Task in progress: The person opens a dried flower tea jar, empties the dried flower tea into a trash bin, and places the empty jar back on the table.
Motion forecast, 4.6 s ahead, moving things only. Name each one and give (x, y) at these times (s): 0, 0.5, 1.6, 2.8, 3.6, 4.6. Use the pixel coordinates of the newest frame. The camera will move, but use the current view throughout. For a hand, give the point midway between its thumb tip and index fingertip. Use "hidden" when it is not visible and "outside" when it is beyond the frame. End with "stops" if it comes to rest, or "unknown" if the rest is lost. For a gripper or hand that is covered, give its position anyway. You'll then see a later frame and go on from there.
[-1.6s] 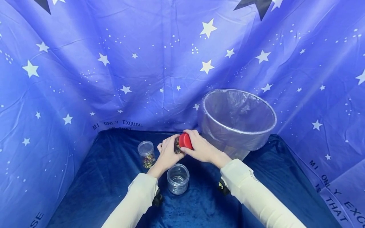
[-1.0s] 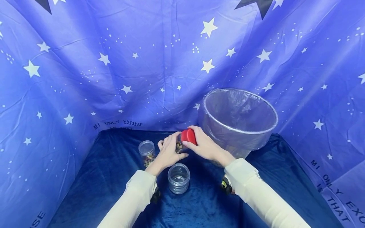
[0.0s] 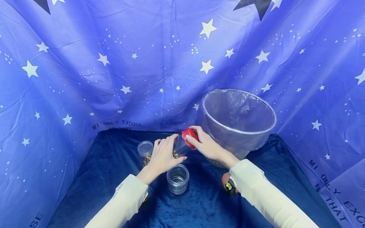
clear plastic jar of dried flower tea: (180, 146) (182, 150) (185, 152) (186, 158) (188, 155) (185, 154)
red jar lid: (190, 138) (194, 143) (196, 143) (198, 149) (200, 145) (197, 147)
left hand: (187, 147) (186, 150) (189, 151) (192, 160) (194, 157) (191, 153)
right hand: (193, 133) (196, 137) (199, 137) (202, 145) (202, 141) (197, 139)

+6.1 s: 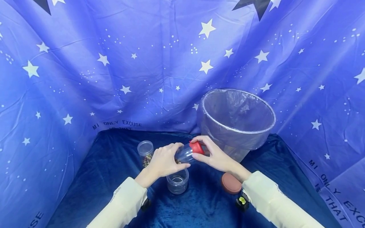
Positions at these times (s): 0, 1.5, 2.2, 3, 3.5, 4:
right hand: (197, 148) (198, 147) (200, 139) (200, 140) (200, 143) (200, 139)

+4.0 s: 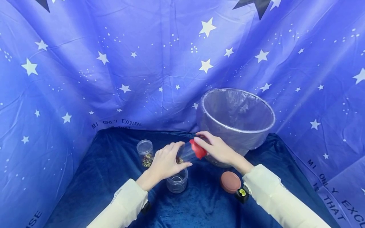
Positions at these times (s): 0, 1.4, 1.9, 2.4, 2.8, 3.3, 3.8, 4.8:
red jar lid: (198, 148) (198, 148) (198, 148) (197, 146) (200, 145) (205, 146) (207, 151) (210, 163)
left hand: (192, 154) (192, 153) (191, 152) (190, 151) (188, 150) stops
right hand: (200, 138) (200, 138) (199, 142) (198, 141) (203, 140) (207, 142) (209, 147) (210, 161)

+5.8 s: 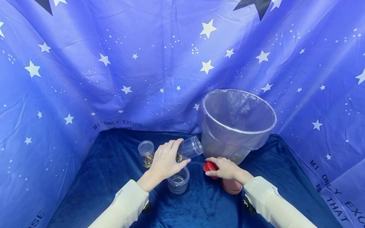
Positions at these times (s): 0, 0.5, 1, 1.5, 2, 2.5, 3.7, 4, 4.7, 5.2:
red jar lid: (211, 170) (210, 173) (210, 175) (208, 176) (208, 177) (208, 179) stops
right hand: (211, 168) (211, 171) (211, 172) (209, 174) (208, 176) (207, 179) (207, 180) (208, 177) (208, 170) (208, 164)

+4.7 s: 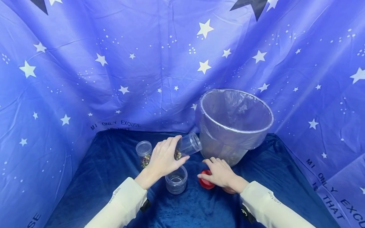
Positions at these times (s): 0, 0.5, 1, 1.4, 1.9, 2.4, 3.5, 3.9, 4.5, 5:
clear plastic jar of dried flower tea: (186, 146) (185, 143) (183, 140) (182, 138) (184, 134) (185, 128) (191, 118) (192, 115) (192, 108) (191, 103)
left hand: (189, 147) (187, 145) (186, 142) (185, 140) (186, 135) (188, 129) (195, 120) (196, 116) (195, 109) (195, 104)
right hand: (206, 170) (205, 164) (204, 158) (206, 146) (215, 129) (233, 114) (269, 107) (275, 112) (274, 121) (273, 123)

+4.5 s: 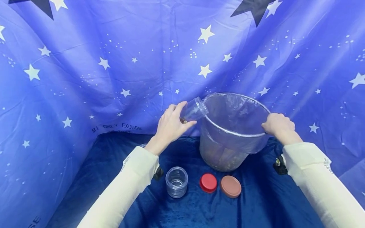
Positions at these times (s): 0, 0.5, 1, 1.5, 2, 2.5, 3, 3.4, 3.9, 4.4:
clear plastic jar of dried flower tea: (193, 111) (192, 106) (197, 109) (202, 109) (205, 109) (208, 108) (210, 109) stops
left hand: (196, 112) (196, 107) (199, 110) (203, 108) (202, 105) (204, 105) (210, 105) stops

